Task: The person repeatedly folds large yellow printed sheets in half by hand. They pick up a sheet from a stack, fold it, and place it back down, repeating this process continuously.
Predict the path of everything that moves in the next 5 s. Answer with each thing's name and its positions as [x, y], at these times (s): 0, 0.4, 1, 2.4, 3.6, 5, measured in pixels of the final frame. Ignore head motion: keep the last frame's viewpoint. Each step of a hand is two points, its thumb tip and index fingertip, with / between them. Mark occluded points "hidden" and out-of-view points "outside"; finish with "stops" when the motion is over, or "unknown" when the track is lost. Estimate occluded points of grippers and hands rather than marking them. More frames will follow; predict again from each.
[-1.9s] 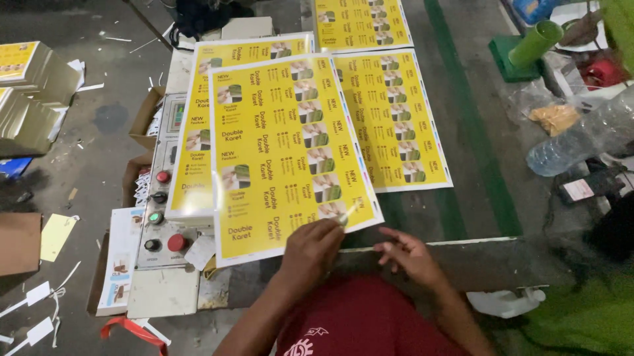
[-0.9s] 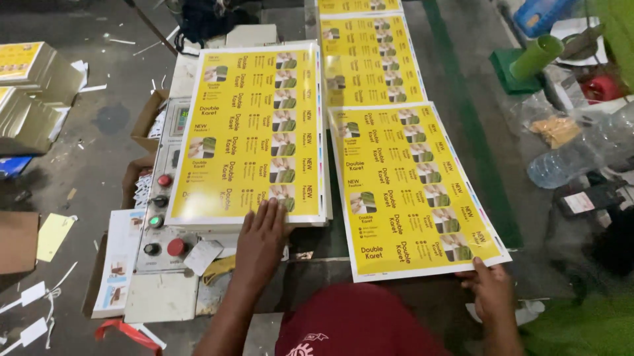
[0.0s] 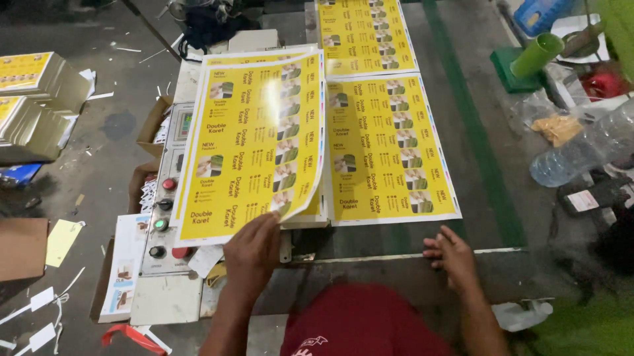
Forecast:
yellow printed sheet: [253, 143] [294, 187] [352, 201] [327, 23] stops
yellow printed sheet: hidden [204, 158] [204, 158] [309, 138] [366, 178] [347, 34]
yellow printed sheet: hidden hidden hidden hidden [234, 147] [268, 164]
left hand: [277, 226]/[275, 216] [359, 266]/[359, 251] [302, 231]/[299, 215] [284, 217]/[286, 212] [292, 225]/[278, 204] [310, 233]/[311, 221]
right hand: [441, 238]/[444, 229] [369, 267]/[362, 261] [447, 249]/[442, 241] [433, 201]/[434, 194] [439, 251]/[437, 245] [367, 233]/[362, 218]

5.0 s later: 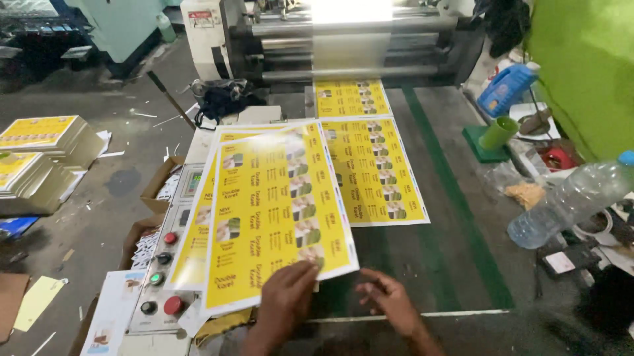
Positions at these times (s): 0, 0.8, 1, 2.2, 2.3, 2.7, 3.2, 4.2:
yellow printed sheet: [277, 213] [398, 226] [394, 235] [370, 108] stops
yellow printed sheet: [200, 213] [200, 213] [259, 196] [307, 181] [324, 193] [375, 211] [393, 224] [375, 107]
yellow printed sheet: hidden hidden hidden [233, 191] [233, 191] [233, 191] [281, 182] [315, 182]
left hand: [313, 283]/[315, 270] [301, 301]/[278, 254] [282, 278]/[283, 262] [347, 268]/[348, 262] [364, 287]/[363, 271] [304, 290]/[292, 255] [279, 271]/[278, 271] [353, 269]/[355, 262]
right hand: [369, 287]/[363, 273] [463, 298]/[462, 292] [462, 309]/[460, 301] [368, 289]/[365, 271] [373, 285]/[364, 276] [439, 295]/[432, 291] [454, 309]/[449, 305] [363, 295]/[357, 277]

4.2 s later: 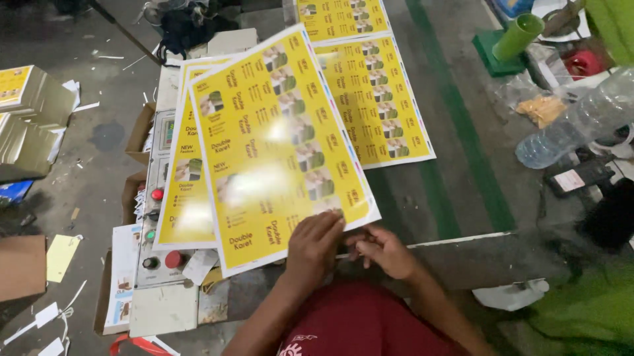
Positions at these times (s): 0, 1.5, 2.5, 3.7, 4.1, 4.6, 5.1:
yellow printed sheet: [277, 148] [383, 141] [354, 36] [354, 36] [354, 36] [354, 36] hidden
yellow printed sheet: [188, 163] [243, 135] [317, 147] [380, 138] [340, 48] stops
yellow printed sheet: hidden hidden [209, 154] [241, 139] [276, 154] [316, 146] [356, 154]
left hand: [344, 229]/[347, 221] [256, 218]/[263, 216] [351, 243]/[346, 222] [252, 212]/[252, 210] [326, 224]/[328, 215] [318, 223]/[312, 205] [287, 225]/[267, 197]
right hand: [359, 245]/[353, 225] [440, 207]/[438, 204] [395, 221]/[389, 217] [443, 204]/[444, 198] [384, 234]/[381, 218] [409, 223]/[406, 208] [433, 222]/[434, 213]

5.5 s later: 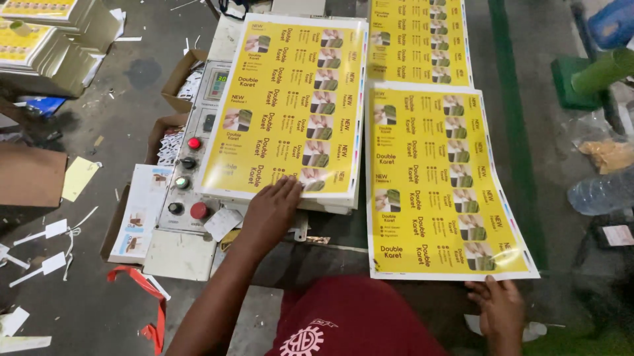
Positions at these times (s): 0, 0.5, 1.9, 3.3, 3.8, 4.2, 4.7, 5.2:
yellow printed sheet: [441, 183] [425, 132] [428, 48] [428, 48] hidden hidden hidden hidden
yellow printed sheet: [289, 104] [299, 104] [445, 179] [480, 40] stops
yellow printed sheet: hidden hidden [294, 106] [387, 160] [459, 185] [454, 175] [459, 52] [459, 52]
yellow printed sheet: hidden hidden hidden [307, 107] [307, 107] [328, 104] [319, 105] [362, 151]
left hand: [294, 206]/[297, 182] [289, 189]/[289, 188] [299, 205]/[292, 179] [354, 222]/[356, 203] [300, 199]/[304, 178] [305, 193]/[306, 190] [292, 183]/[296, 179] [393, 253]/[390, 234]
right hand: [490, 279]/[490, 269] [460, 211]/[465, 203] [483, 269]/[486, 260] [440, 234]/[439, 223] [494, 272]/[492, 264] [464, 267]/[464, 264] [467, 239]/[477, 232] [406, 230]/[405, 221]

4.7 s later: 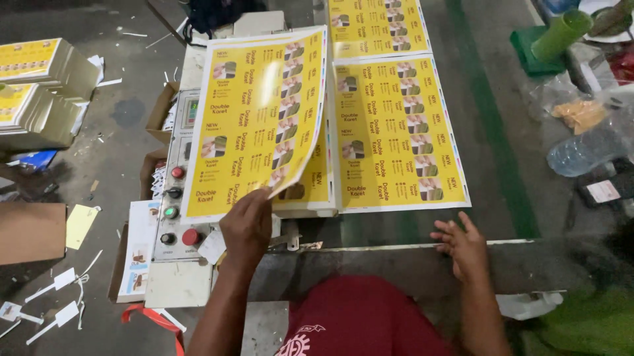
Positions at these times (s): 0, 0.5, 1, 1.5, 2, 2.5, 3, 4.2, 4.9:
yellow printed sheet: [260, 124] [316, 161] [403, 170] [415, 177] [403, 142] [376, 41] stops
yellow printed sheet: hidden [217, 130] [217, 130] [263, 124] [264, 123] [302, 149] [385, 165] [387, 60] [387, 60]
yellow printed sheet: hidden hidden hidden hidden hidden [203, 135] [203, 135] [253, 117] [337, 150]
left hand: [267, 198]/[271, 194] [377, 249]/[372, 232] [284, 223]/[279, 197] [270, 202]/[271, 201] [265, 198]/[268, 194] [357, 229]/[364, 219] [301, 215]/[293, 193] [233, 187]/[236, 180] [352, 234]/[353, 220]
right hand: [454, 224]/[464, 215] [392, 224]/[391, 216] [478, 246]/[475, 238] [477, 260]/[474, 255] [454, 206]/[455, 201] [386, 236]/[385, 217] [459, 237]/[458, 228] [453, 226]/[459, 218] [408, 222]/[405, 219]

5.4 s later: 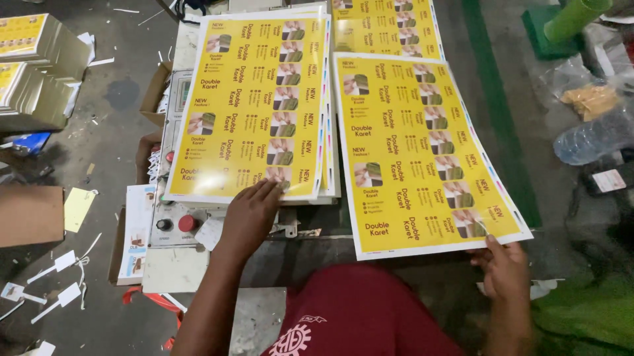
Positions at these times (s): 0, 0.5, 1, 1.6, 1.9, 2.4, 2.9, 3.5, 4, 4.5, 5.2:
yellow printed sheet: [421, 153] [425, 160] [442, 72] [442, 72] [442, 72] [442, 72] [442, 72] [442, 72] hidden hidden hidden
yellow printed sheet: [253, 104] [266, 108] [265, 113] [347, 142] [389, 144] [441, 164] [426, 143] [421, 42] stops
yellow printed sheet: hidden hidden hidden [296, 104] [296, 104] [296, 104] [300, 102] [301, 105] [355, 145] [427, 159] [414, 129]
yellow printed sheet: hidden hidden hidden hidden hidden hidden hidden [198, 122] [198, 122] [198, 122] [270, 102]
left hand: [278, 204]/[277, 187] [270, 182]/[270, 177] [272, 193]/[275, 189] [375, 235]/[377, 216] [289, 188]/[290, 170] [285, 199]/[273, 171] [273, 174]/[269, 176] [307, 185]/[311, 179] [349, 220]/[347, 203] [283, 199]/[281, 182] [276, 191]/[280, 189]
right hand: [491, 240]/[490, 230] [481, 244]/[477, 240] [459, 208]/[465, 200] [400, 220]/[393, 214] [450, 228]/[449, 221] [498, 256]/[496, 247] [467, 221]/[467, 215] [419, 219]/[417, 205] [416, 215]/[411, 212] [483, 245]/[482, 237] [449, 203]/[450, 197]

